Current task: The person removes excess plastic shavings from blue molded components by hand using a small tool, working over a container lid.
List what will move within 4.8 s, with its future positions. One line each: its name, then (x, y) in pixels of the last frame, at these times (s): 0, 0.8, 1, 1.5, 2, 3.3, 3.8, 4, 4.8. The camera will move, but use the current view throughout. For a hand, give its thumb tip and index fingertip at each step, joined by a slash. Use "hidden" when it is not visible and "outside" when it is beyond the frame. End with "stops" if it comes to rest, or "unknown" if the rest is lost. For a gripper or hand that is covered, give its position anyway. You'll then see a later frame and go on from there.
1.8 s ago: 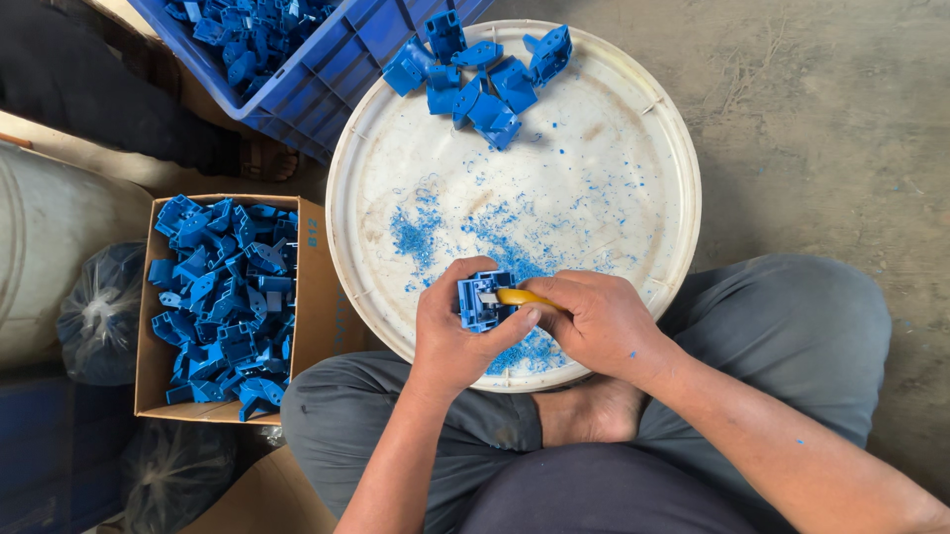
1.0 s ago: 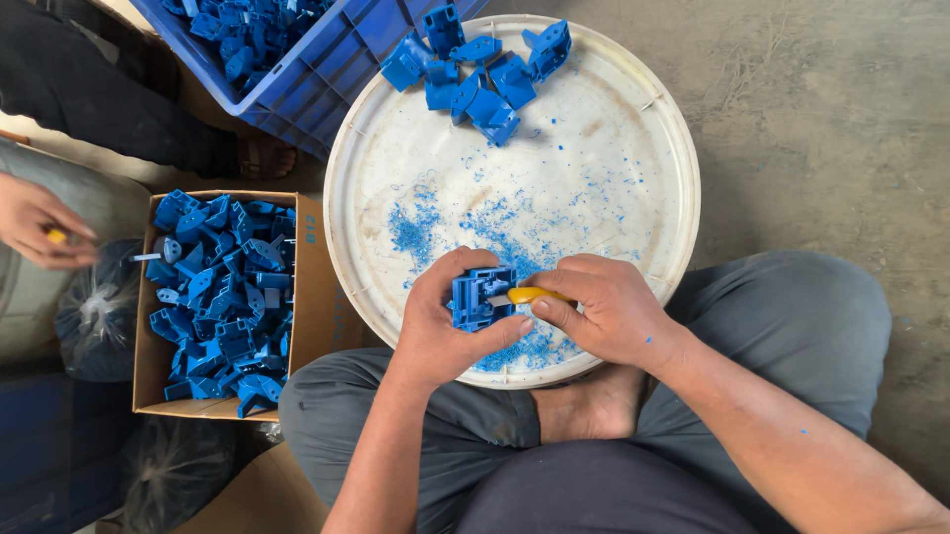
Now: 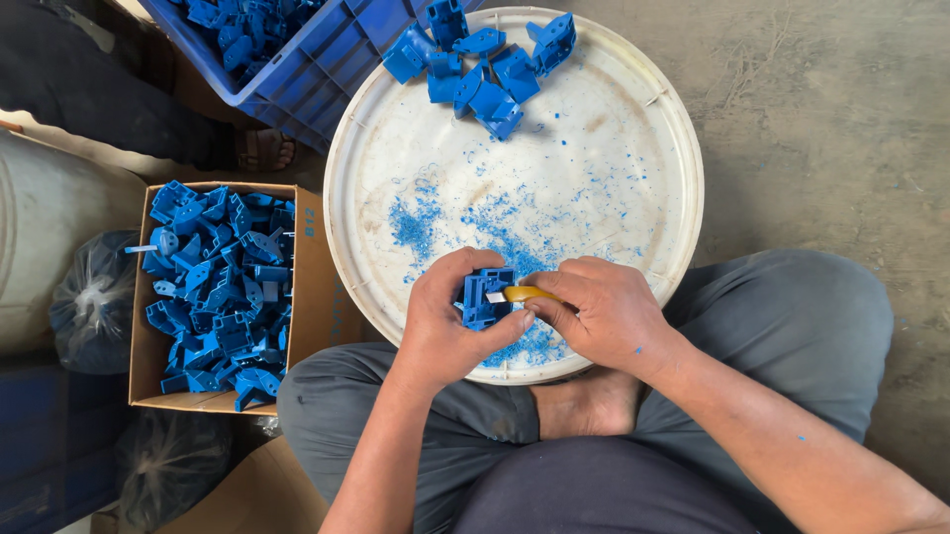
right hand: (530, 308)/(526, 285) (535, 295)/(532, 286) (536, 293)/(538, 292) (534, 293)/(538, 296) (534, 294)/(541, 298) (535, 287)/(536, 297) (535, 296)/(532, 292) (536, 301)/(534, 296) (537, 292)/(528, 270)

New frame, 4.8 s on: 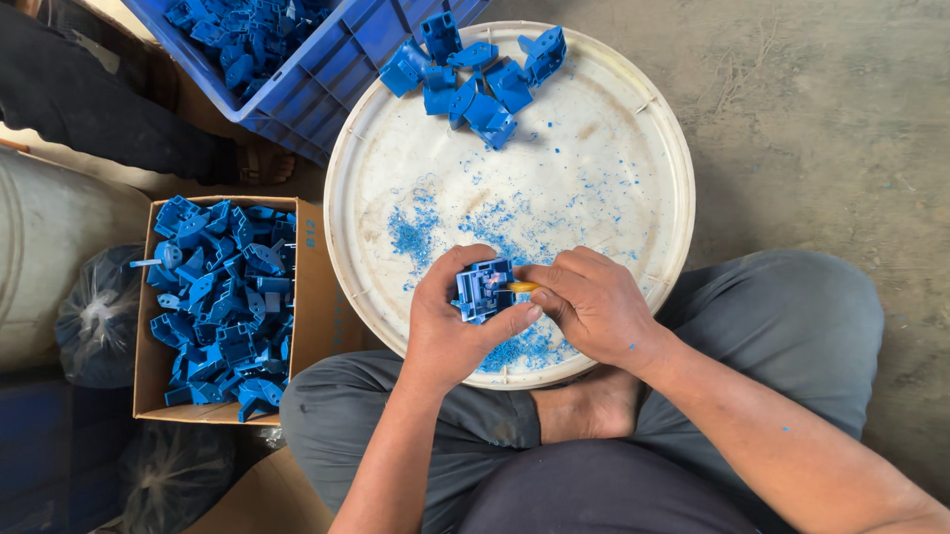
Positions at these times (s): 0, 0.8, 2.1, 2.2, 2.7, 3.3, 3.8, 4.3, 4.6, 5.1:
yellow utility knife: (524, 286) (521, 286) (514, 296) (512, 296) (517, 297) (517, 299) stops
left hand: (533, 312)/(497, 265) (530, 312)/(498, 267) (528, 314)/(500, 264) (525, 320)/(506, 267) (515, 324)/(508, 268) (516, 328)/(508, 273) (516, 331)/(509, 279) (512, 334)/(508, 283) (511, 334)/(506, 283) (513, 336)/(501, 277)
right hand: (533, 295)/(523, 274) (531, 301)/(520, 274) (527, 307)/(515, 294) (526, 304)/(514, 298) (527, 307)/(517, 289) (528, 310)/(521, 292) stops

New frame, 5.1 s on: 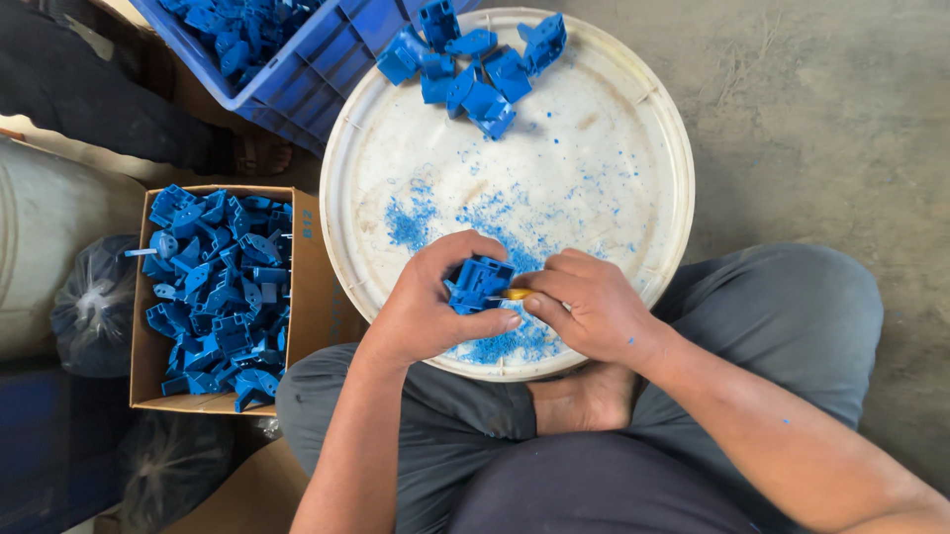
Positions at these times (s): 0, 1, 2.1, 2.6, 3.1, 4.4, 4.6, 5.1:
yellow utility knife: (517, 294) (563, 257) (552, 278) hidden hidden (553, 301) (550, 309) (552, 311)
blue molded plastic part: (479, 285) (518, 273) (484, 289) hidden hidden (495, 307) (498, 312) (499, 318)
left hand: (512, 324)/(502, 265) (496, 271)/(493, 249) (476, 261)/(493, 262) unknown
right hand: (527, 305)/(519, 286) (534, 289)/(526, 256) (564, 288)/(541, 285) (539, 278)/(526, 269) (540, 279)/(527, 271) (528, 343)/(555, 314) (521, 344)/(552, 322) (520, 343)/(565, 323)

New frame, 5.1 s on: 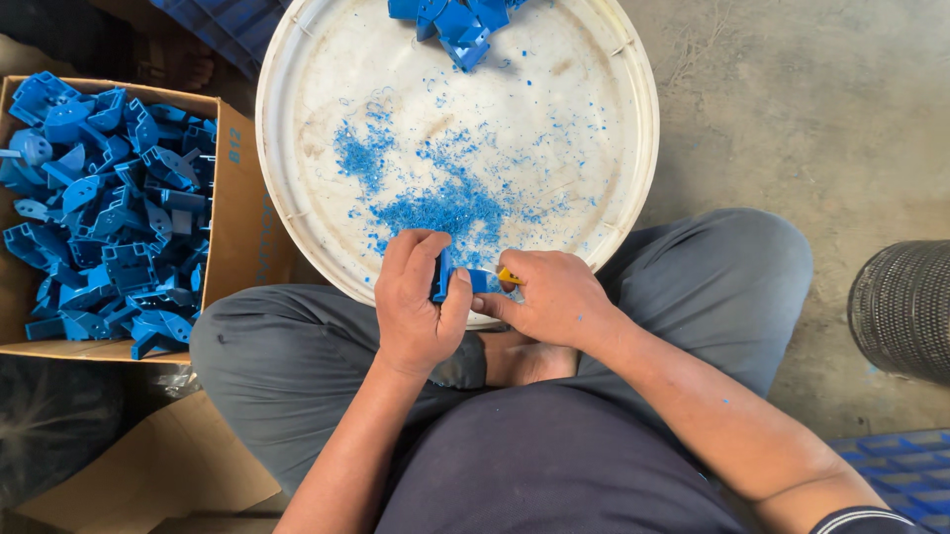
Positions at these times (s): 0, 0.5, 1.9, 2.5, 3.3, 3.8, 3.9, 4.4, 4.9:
blue molded plastic part: (457, 279) (461, 279) (459, 284) (461, 286) (460, 287) (461, 299) (461, 300) (383, 274) hidden
left hand: (460, 272)/(448, 239) (461, 274)/(451, 240) (435, 247)/(447, 268) (439, 246)/(447, 271) (437, 244)/(449, 271) (443, 256)/(471, 262) (445, 256)/(471, 264) (361, 236)/(380, 232) (73, 213)/outside
right hand: (473, 307)/(519, 290) (475, 306)/(518, 287) (475, 294)/(513, 274) (474, 296)/(518, 279) (472, 299)/(518, 297) (472, 301)/(514, 288) (473, 301)/(517, 289) (488, 297)/(523, 294) (493, 306)/(496, 286)

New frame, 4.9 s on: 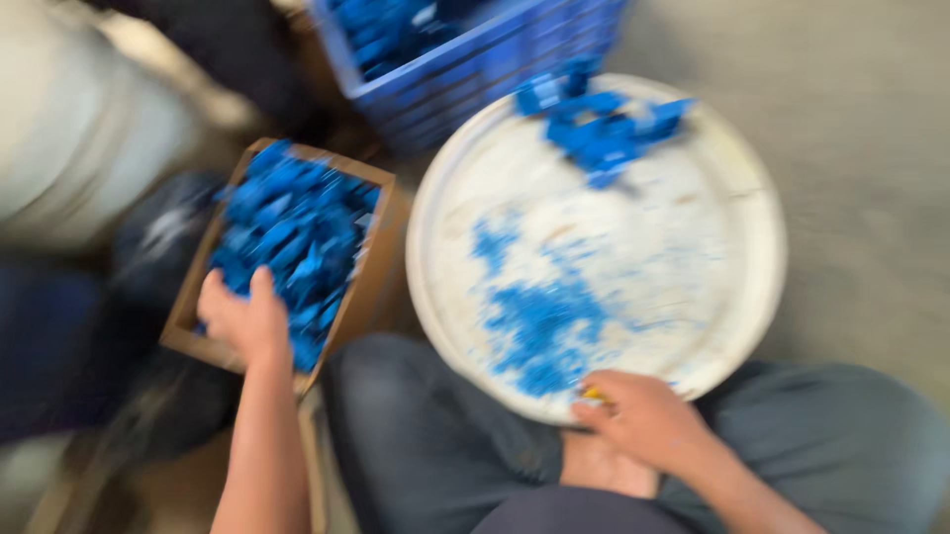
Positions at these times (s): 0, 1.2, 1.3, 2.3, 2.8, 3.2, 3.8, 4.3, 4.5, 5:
yellow utility knife: (594, 395) (597, 354) (600, 356) (623, 378) (620, 349) (595, 332) (619, 371) (593, 385) stops
blue molded plastic part: (601, 154) hidden hidden (581, 379) (575, 371) (540, 352) (550, 381) stops
left hand: (271, 270)/(220, 269) (571, 269)/(574, 265) (583, 283)/(585, 278) (584, 356)/(583, 341) (576, 366)/(575, 351) (562, 346)/(560, 332) (559, 338)/(573, 351) (567, 356)/(567, 352) stops
right hand: (577, 409)/(581, 391) (586, 361)/(585, 353) (575, 367)/(570, 360) (602, 385)/(604, 366) (604, 354)/(616, 338) (597, 340)/(594, 325) (603, 383)/(607, 364) (561, 431)/(586, 385) stops

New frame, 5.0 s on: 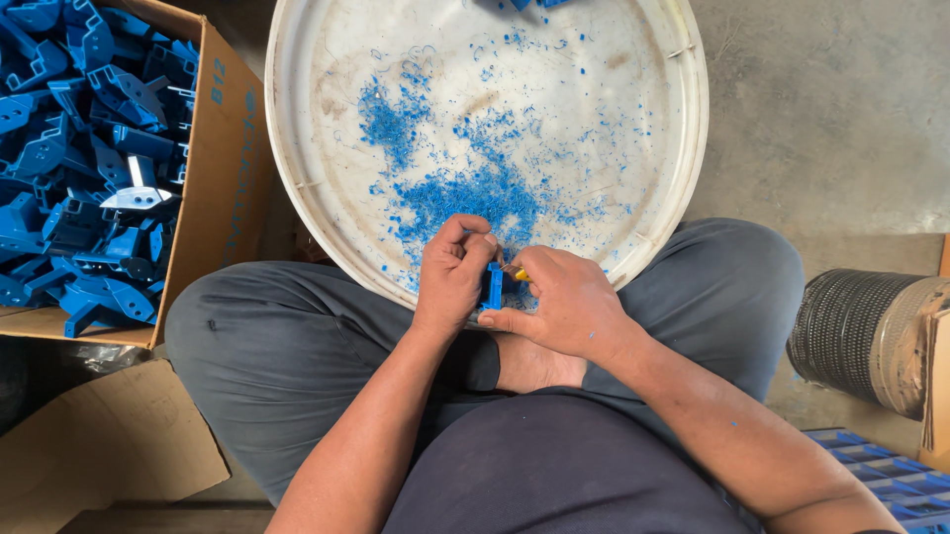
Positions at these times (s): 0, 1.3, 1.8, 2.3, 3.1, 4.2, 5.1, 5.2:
yellow utility knife: (520, 274) (515, 289) (516, 280) (517, 276) (514, 281) (512, 286) (528, 256) (523, 258)
left hand: (491, 238)/(491, 232) (492, 236)/(490, 234) (493, 238)/(491, 234) (491, 236)/(489, 231) (488, 232)/(487, 226) (485, 230)/(483, 225) (459, 238)/(481, 254) (467, 237)/(483, 255)
right hand: (485, 327)/(517, 274) (479, 318)/(521, 295) (477, 323)/(517, 283) (476, 318)/(519, 282) (476, 311)/(517, 283) (476, 308)/(522, 295) (493, 297)/(517, 258) (488, 310)/(515, 261)

